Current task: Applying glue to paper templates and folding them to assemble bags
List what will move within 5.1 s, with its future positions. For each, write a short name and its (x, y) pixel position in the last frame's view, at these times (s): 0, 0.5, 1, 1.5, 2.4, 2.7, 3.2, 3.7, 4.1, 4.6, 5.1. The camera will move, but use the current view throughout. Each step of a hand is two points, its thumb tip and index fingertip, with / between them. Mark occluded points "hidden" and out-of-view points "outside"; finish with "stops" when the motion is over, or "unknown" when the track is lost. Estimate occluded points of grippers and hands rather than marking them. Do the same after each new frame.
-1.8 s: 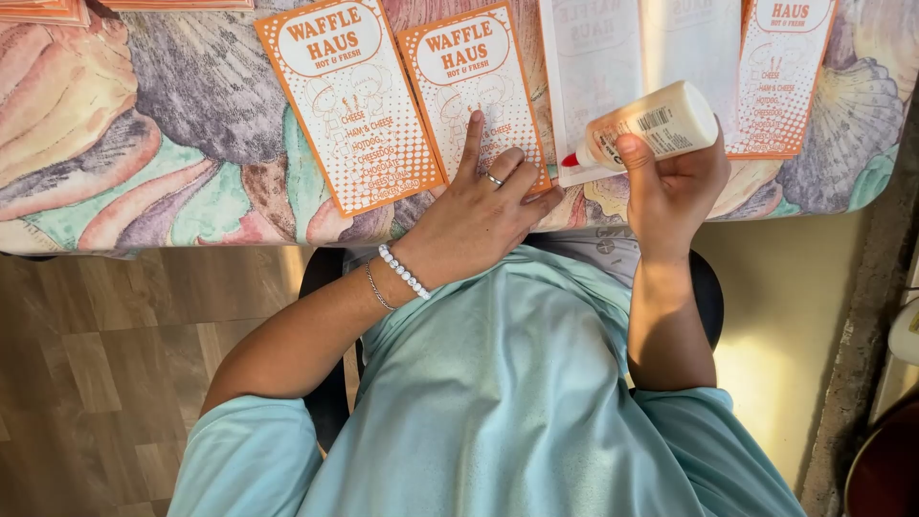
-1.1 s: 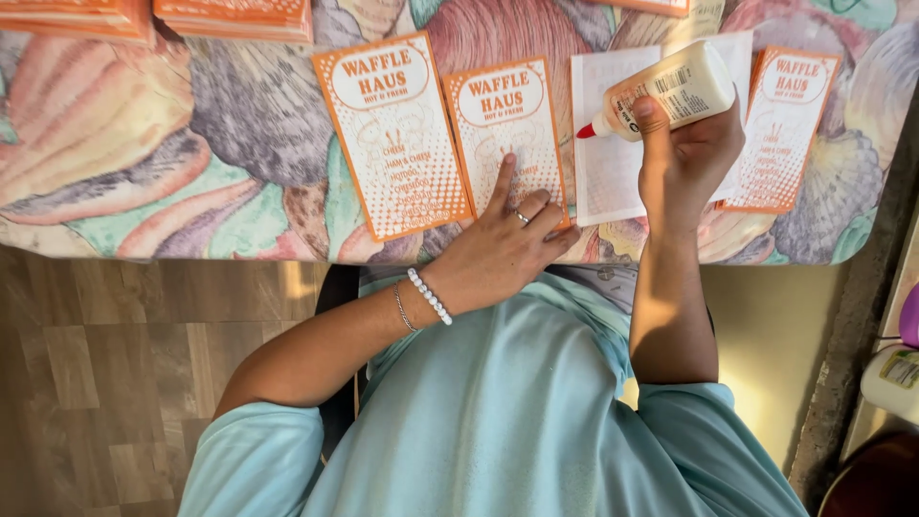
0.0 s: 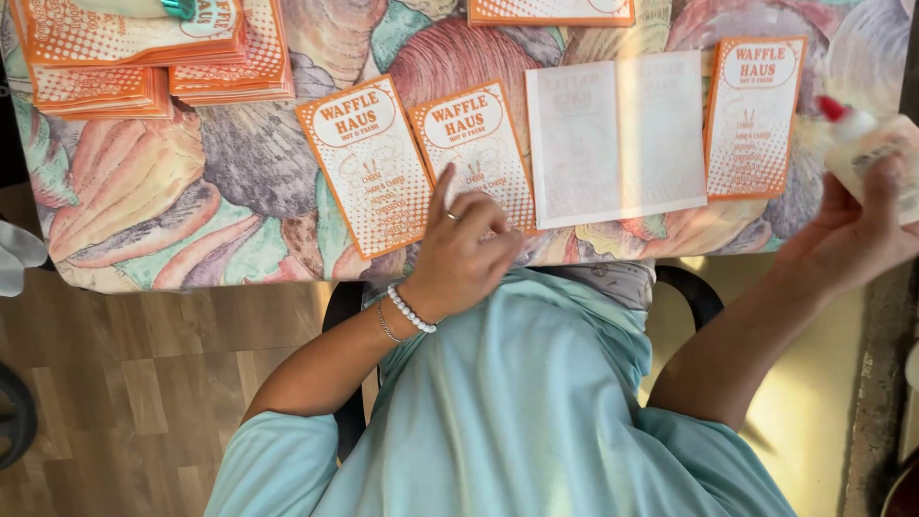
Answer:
white glue bottle with red tip: (876, 161) (849, 187) outside stops
Waffle Haus paper bag template: (617, 139) (617, 139) (619, 135) (635, 170) (784, 236) (762, 242) (761, 231) (748, 224) (737, 221) (689, 258) (696, 217)
left hand: (524, 235)/(509, 243) (579, 235)/(540, 176) (548, 258)/(510, 205) (509, 248)/(466, 189) (635, 259)/(654, 238) (625, 258)/(646, 243) (618, 263)/(633, 236) (610, 234)/(628, 217) (607, 226)/(626, 206) (609, 248)/(621, 220) (598, 208)/(589, 198)
right hand: (881, 160)/(897, 148) (844, 183)/(858, 208) (601, 115)/(628, 34) (677, 116)/(701, 116) (913, 256)/outside (858, 246)/outside (826, 232)/outside (810, 224)/outside (795, 216)/outside (777, 222)/(886, 163) (734, 297)/(838, 177)

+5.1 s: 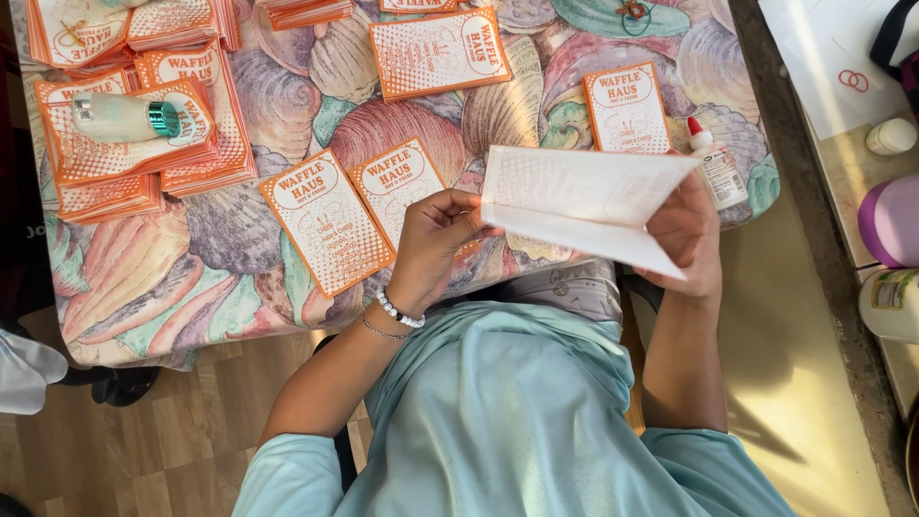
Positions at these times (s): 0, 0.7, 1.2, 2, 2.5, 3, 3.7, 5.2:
Waffle Haus paper bag template: (589, 208) (598, 209) (584, 222) (565, 213) (587, 222) (583, 226) (571, 230) (576, 240)
left hand: (492, 210)/(488, 206) (522, 195)/(519, 181) (517, 185)/(516, 178) (533, 212)/(536, 202) (530, 206)/(519, 169) (525, 196)/(523, 188) (484, 194)/(481, 189) (568, 224)/(568, 222)
right hand: (639, 268)/(677, 150) (638, 210)/(673, 174) (649, 193)/(724, 138) (573, 187)/(557, 206) (615, 197)/(618, 206) (660, 195)/(666, 202) (669, 198)/(746, 139) (579, 235)/(648, 152)

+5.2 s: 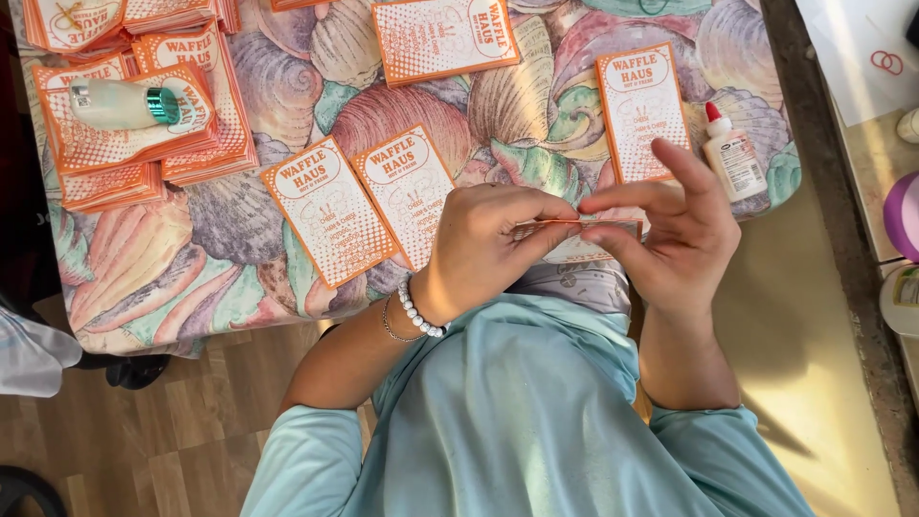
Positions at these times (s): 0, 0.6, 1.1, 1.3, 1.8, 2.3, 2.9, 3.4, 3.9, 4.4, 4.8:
Waffle Haus paper bag template: (582, 237) (588, 241) (589, 246) (583, 248) (553, 251) (565, 261) (560, 258) (559, 251) (548, 265) (531, 216) (537, 194)
left hand: (573, 220)/(573, 218) (556, 233)/(553, 228) (539, 231)/(538, 232) (536, 229)/(530, 231) (538, 226)/(537, 227) (515, 223)/(509, 223) (515, 227)/(508, 224) (510, 227)/(509, 228) (511, 240)/(504, 238) (463, 195)/(453, 194) (527, 258)/(523, 264)
right hand: (585, 231)/(659, 144) (630, 221)/(724, 153) (633, 217)/(734, 149) (628, 219)/(720, 153) (555, 228)/(566, 190) (638, 261)/(701, 143) (623, 220)/(701, 144) (649, 285)/(693, 137) (586, 233)/(598, 232) (730, 176)/(700, 187) (589, 218)/(590, 194)

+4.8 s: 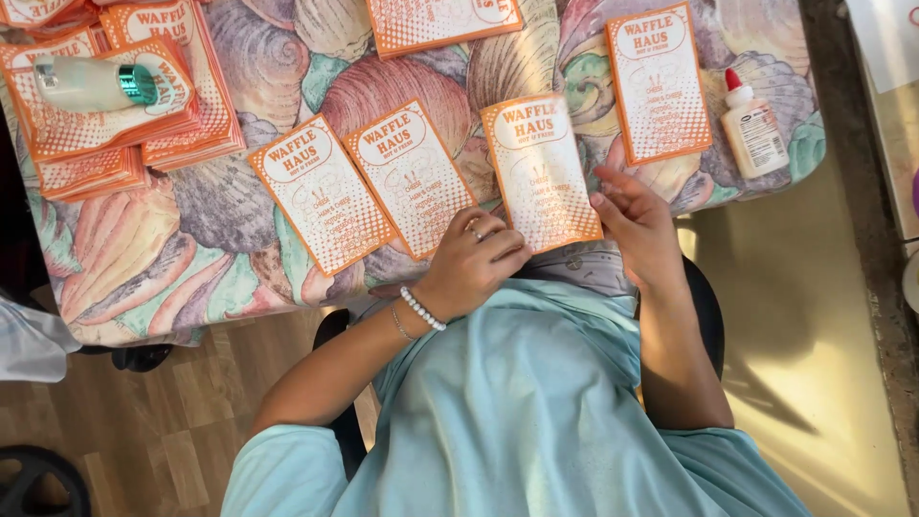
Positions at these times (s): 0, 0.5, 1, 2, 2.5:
Waffle Haus paper bag template: (541, 174) (542, 178) (548, 171) (648, 82) (648, 82)
left hand: (531, 244)/(527, 250) (519, 253)/(524, 249) (502, 257)/(500, 255) (505, 225)/(513, 224) (587, 250)/(604, 125)
right hand: (597, 198)/(598, 172) (588, 204)/(605, 165) (594, 195)/(612, 161) (670, 136)/(663, 89) (556, 282)/(557, 205)

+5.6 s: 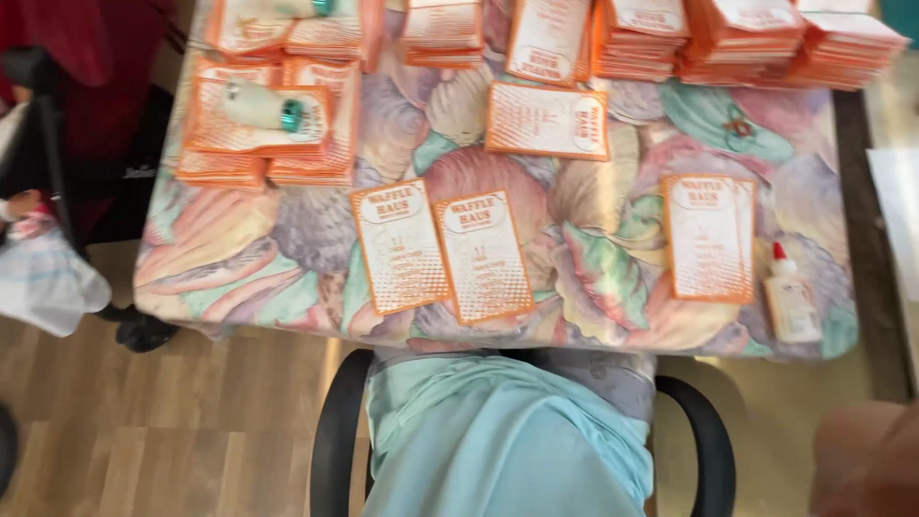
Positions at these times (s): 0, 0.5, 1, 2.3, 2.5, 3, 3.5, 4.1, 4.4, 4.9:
Waffle Haus paper bag template: (484, 257) (484, 257) (506, 255) (576, 246) (633, 246) (621, 261) (604, 248) (574, 275) (581, 336) (611, 332)

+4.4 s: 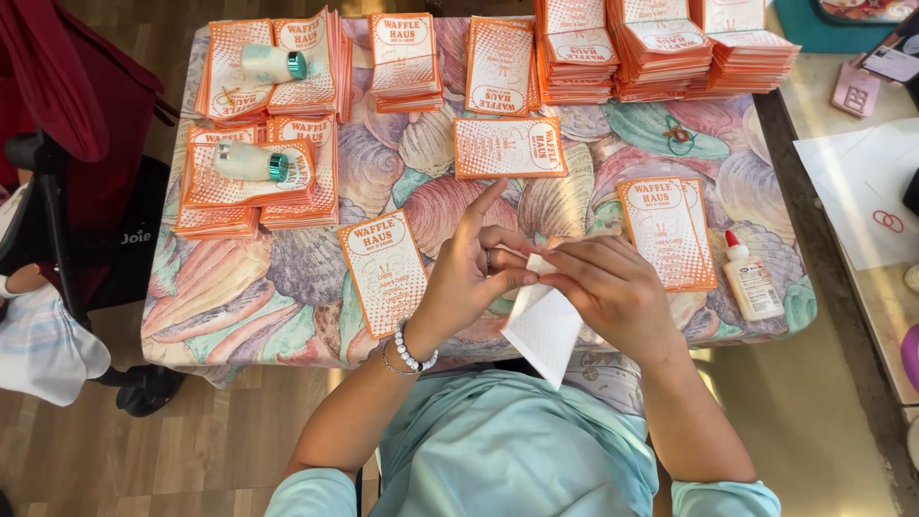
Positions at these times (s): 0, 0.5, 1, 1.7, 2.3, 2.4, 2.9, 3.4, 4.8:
Waffle Haus paper bag template: (546, 319) (571, 312) (559, 309) (554, 326) (555, 317) (557, 317) (557, 319) (554, 315) (541, 272)
left hand: (535, 278)/(501, 182) (556, 289)/(537, 223) (547, 284)/(543, 238) (550, 294)/(549, 268) (554, 269)/(555, 272) (554, 269)/(557, 272) (551, 267)/(556, 270) (543, 253)/(551, 256) (474, 232)/(477, 233)
right hand: (544, 271)/(542, 256) (555, 272)/(550, 254) (573, 246)/(567, 245) (573, 256)/(562, 249) (561, 280)/(563, 257) (561, 274)/(561, 262) (565, 261)/(563, 262) (564, 259)/(554, 263) (454, 342)/(484, 301)

